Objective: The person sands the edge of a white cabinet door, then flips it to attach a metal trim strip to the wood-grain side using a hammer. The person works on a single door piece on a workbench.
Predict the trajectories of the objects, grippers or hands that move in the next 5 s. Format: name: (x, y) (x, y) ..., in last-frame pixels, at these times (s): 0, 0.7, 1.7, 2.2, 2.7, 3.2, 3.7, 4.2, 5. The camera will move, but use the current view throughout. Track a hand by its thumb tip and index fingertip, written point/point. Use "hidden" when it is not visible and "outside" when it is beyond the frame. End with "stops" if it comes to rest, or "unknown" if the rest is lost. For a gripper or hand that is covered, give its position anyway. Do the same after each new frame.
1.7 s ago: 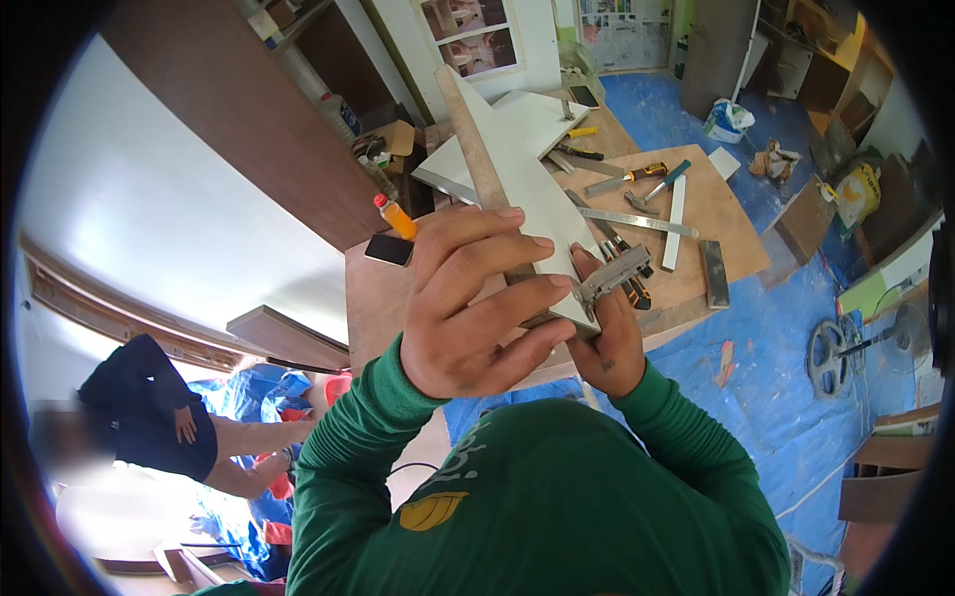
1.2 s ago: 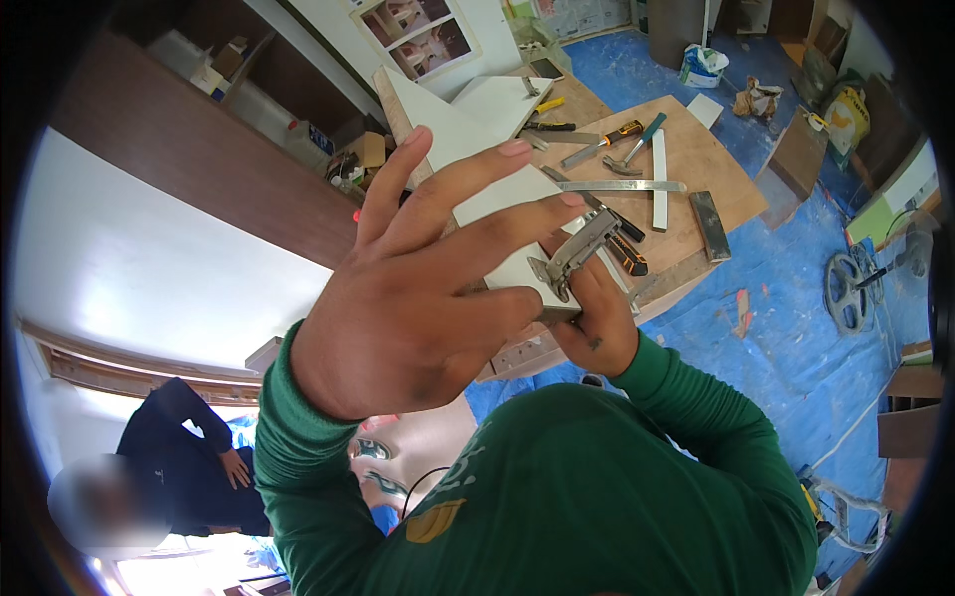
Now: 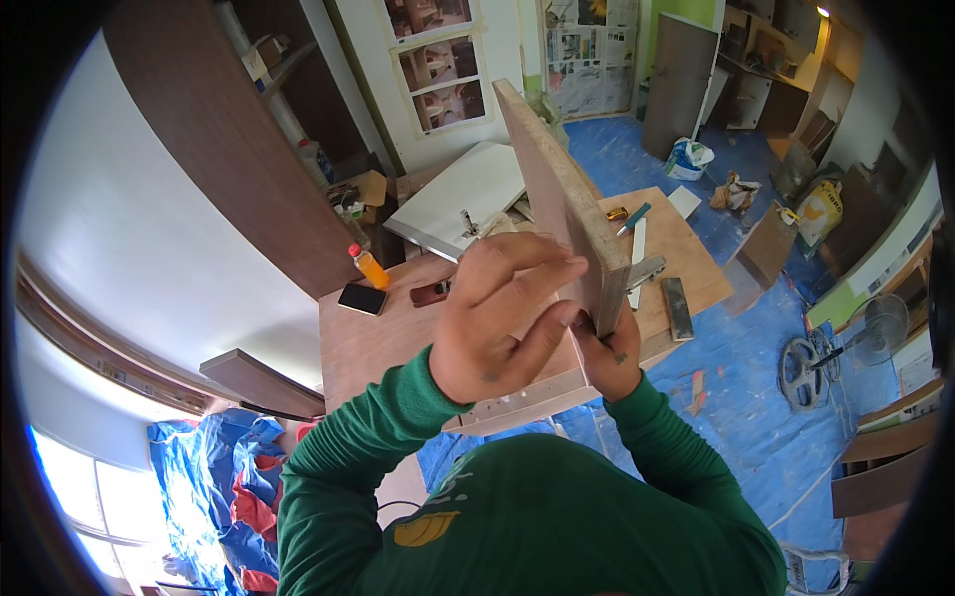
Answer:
wood-grain and white cabinet door: (564, 216) (561, 204) (613, 224) (617, 223) (616, 222) (623, 230) (613, 229) (502, 310) (446, 360)
left hand: (557, 305)/(571, 265) (584, 286)/(595, 267) (481, 402)/(479, 409) (484, 374)/(489, 378) (506, 378)/(505, 378) (506, 394)/(507, 394) (499, 358)/(526, 368) (357, 403)/(371, 396) (325, 398)/(343, 387)
right hand: (570, 317)/(587, 270) (571, 313)/(586, 271) (623, 290)/(631, 283) (629, 291)/(635, 283) (622, 292)/(632, 282) (617, 284)/(626, 279) (699, 210)/(683, 197) (598, 264)/(590, 256) (527, 341)/(521, 337)

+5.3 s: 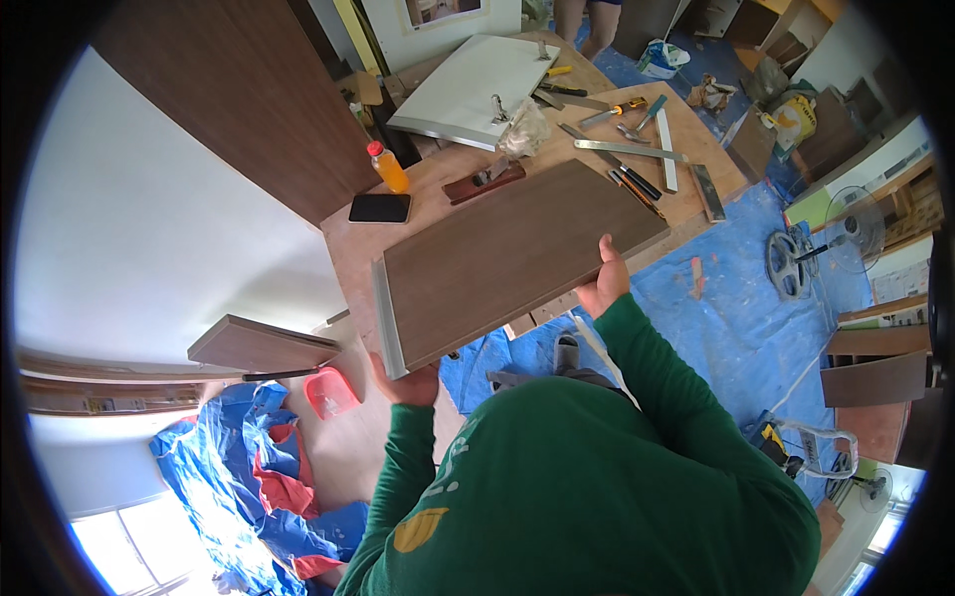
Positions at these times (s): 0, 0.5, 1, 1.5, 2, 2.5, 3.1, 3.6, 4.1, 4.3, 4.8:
left hand: (369, 347)/(400, 320) (452, 360)/(453, 349) (442, 357)/(467, 360) (434, 347)/(461, 356) (448, 358)/(476, 377) (465, 366)/(487, 391) (486, 395)/(485, 398) (452, 388)/(451, 384) (469, 376)/(471, 373) (473, 374)/(477, 368) (454, 384)/(456, 379)
right hand: (609, 233)/(590, 229) (614, 244)/(594, 239) (637, 265)/(632, 269) (634, 247)/(613, 263) (633, 264)/(632, 300) (619, 289)/(626, 318) (656, 303)/(649, 315) (647, 359)/(652, 371) (640, 362)/(645, 373) stops

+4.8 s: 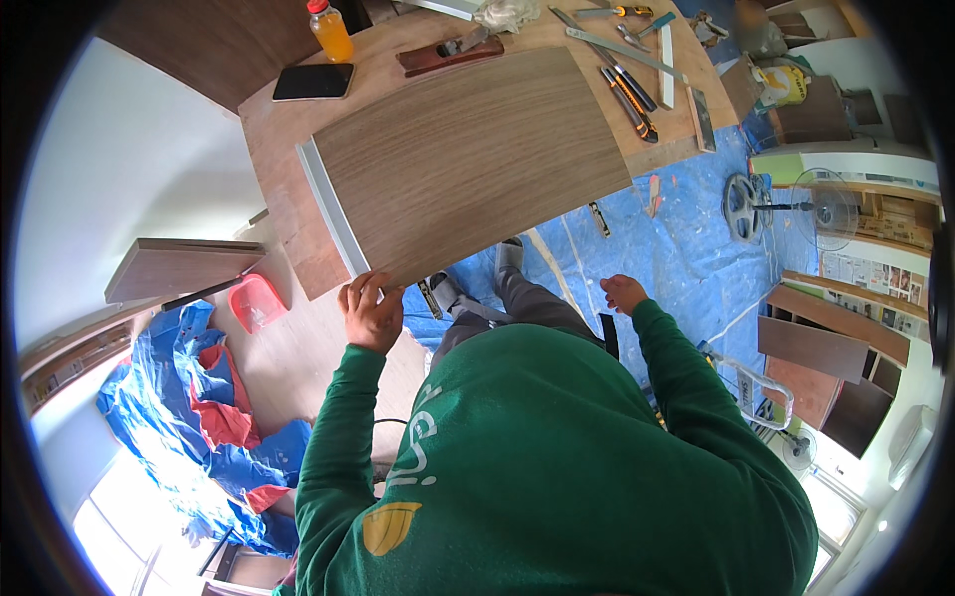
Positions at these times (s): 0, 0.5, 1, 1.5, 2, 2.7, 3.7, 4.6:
left hand: (397, 296)/(400, 291) (386, 300)/(389, 296) (380, 305)/(385, 299) (381, 304)/(385, 299) (382, 304)/(385, 299) (382, 306)/(389, 295) (361, 301)/(362, 300) (387, 320)/(391, 318)
right hand: (598, 281)/(602, 291) (601, 280)/(605, 292) (599, 283)/(604, 294) (599, 282)/(603, 291) (599, 279)/(603, 289) (599, 276)/(604, 286) (596, 277)/(601, 287) (675, 168)/(678, 179)

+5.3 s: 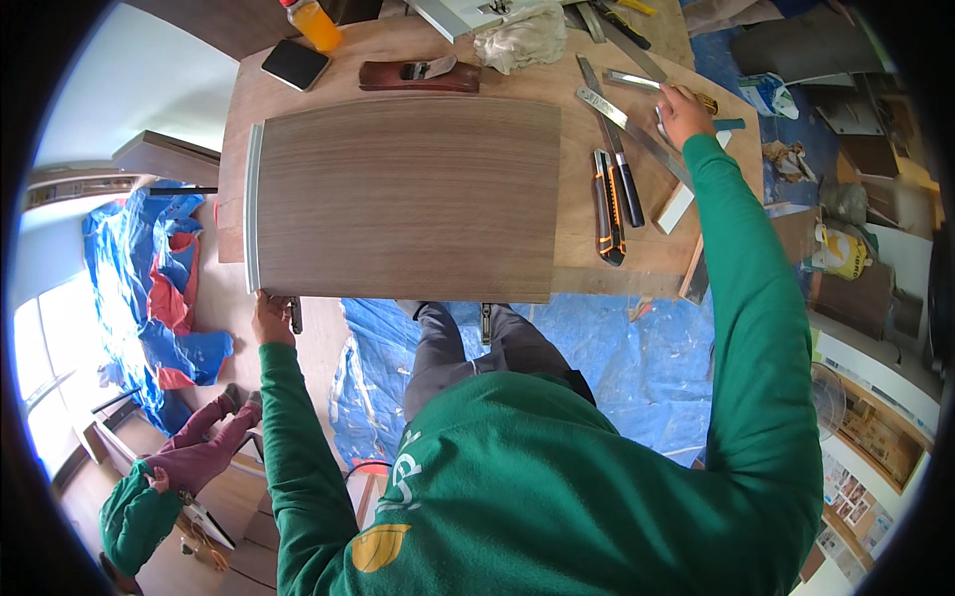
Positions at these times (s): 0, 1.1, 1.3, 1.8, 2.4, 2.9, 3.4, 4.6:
chisel with yellow and black handle: (661, 88) (484, 248) (384, 319) (338, 353) (330, 355) (335, 338) (323, 317) (319, 317)
left hand: (256, 292)/(271, 286) (327, 302)/(325, 288) (344, 295)/(340, 263) (317, 317)/(307, 292) (312, 324)/(306, 298) (309, 311)/(319, 309) (324, 308)/(345, 304) (314, 296)/(327, 298)
right hand: (660, 102)/(661, 83) (473, 203)/(477, 220) (381, 286)/(390, 302) (343, 327)/(362, 338) (334, 332)/(350, 343) (374, 347)/(364, 307) (384, 328)/(342, 298) (365, 327)/(330, 296)

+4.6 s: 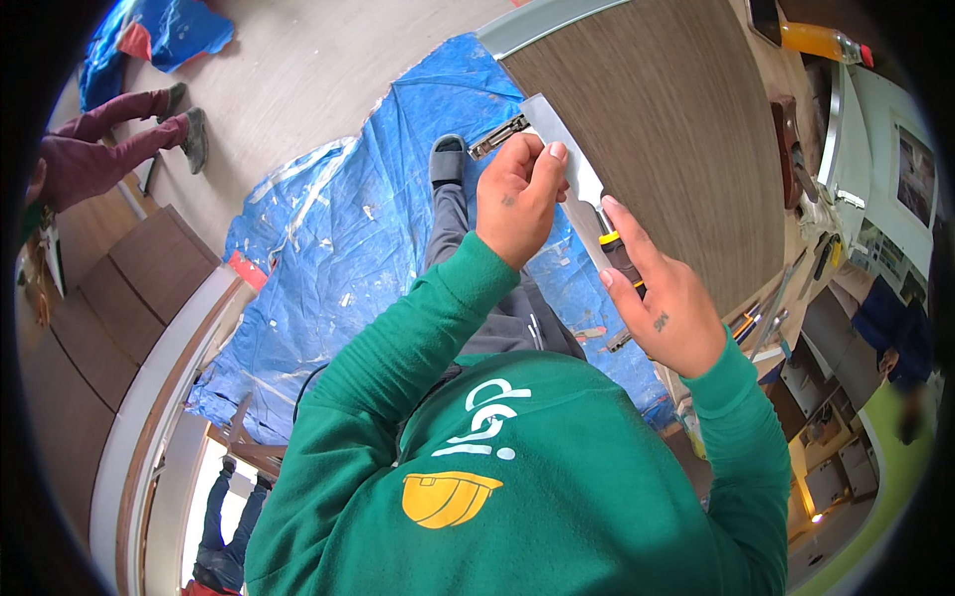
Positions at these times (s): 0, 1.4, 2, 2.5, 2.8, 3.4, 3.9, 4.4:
left hand: (557, 149)/(558, 165) (571, 132)/(565, 166) (560, 153)/(565, 163) (575, 150)/(576, 144) stops
right hand: (614, 279)/(613, 201) (614, 258)/(601, 165) (610, 215)/(585, 141) (592, 214)/(572, 142) (591, 213)/(569, 143) (592, 213)/(566, 140) (597, 223)/(570, 149) (598, 219)/(571, 147)

